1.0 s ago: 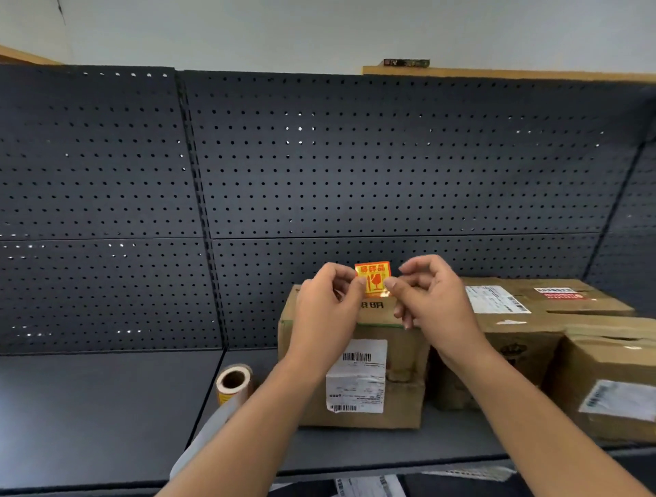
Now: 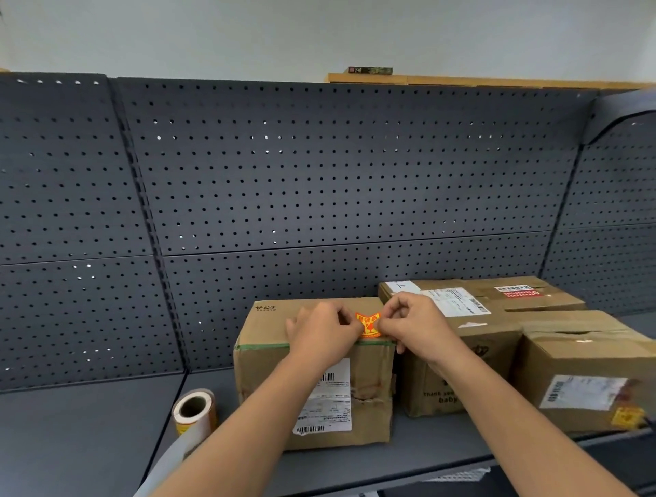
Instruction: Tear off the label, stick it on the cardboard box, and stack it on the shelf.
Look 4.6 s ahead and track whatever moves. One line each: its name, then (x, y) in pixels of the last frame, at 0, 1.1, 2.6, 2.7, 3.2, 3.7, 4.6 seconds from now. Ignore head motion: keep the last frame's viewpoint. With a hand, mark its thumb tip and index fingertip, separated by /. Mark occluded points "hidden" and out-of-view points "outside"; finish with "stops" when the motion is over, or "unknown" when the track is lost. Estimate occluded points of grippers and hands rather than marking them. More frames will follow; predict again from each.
yellow and red fragile sticker: (369, 325) (373, 332) (370, 338) stops
left hand: (356, 316)/(353, 323) (357, 318)/(350, 324) (362, 318)/(354, 313) (357, 319)/(355, 314) (365, 328)/(355, 310) (355, 326)/(356, 311) (346, 327)/(351, 317)
right hand: (377, 324)/(384, 320) (372, 329)/(380, 311) (381, 318)/(380, 329) (384, 320)/(380, 331) (381, 327)/(379, 329) (389, 326)/(374, 329) (400, 316)/(393, 347)

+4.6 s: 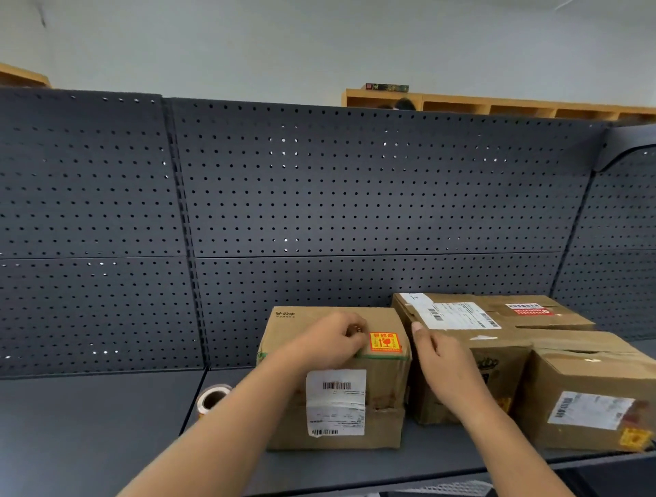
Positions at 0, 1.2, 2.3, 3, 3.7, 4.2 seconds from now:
yellow and red fragile sticker: (384, 342) (386, 370) (371, 451) (370, 451) (397, 364) (509, 327)
cardboard box printed 公牛照明: (334, 378) (330, 357) (323, 398) (320, 396) (334, 321) (440, 289)
left hand: (365, 332)/(369, 324) (275, 367)/(274, 339) (262, 367)/(246, 342) (262, 382)/(272, 379) (262, 287)/(277, 298) (376, 255)/(375, 262)
right hand: (416, 325)/(408, 354) (394, 367)/(410, 325) (396, 376)/(397, 357) (387, 374)/(371, 366) (403, 273)/(390, 287) (508, 244)/(492, 259)

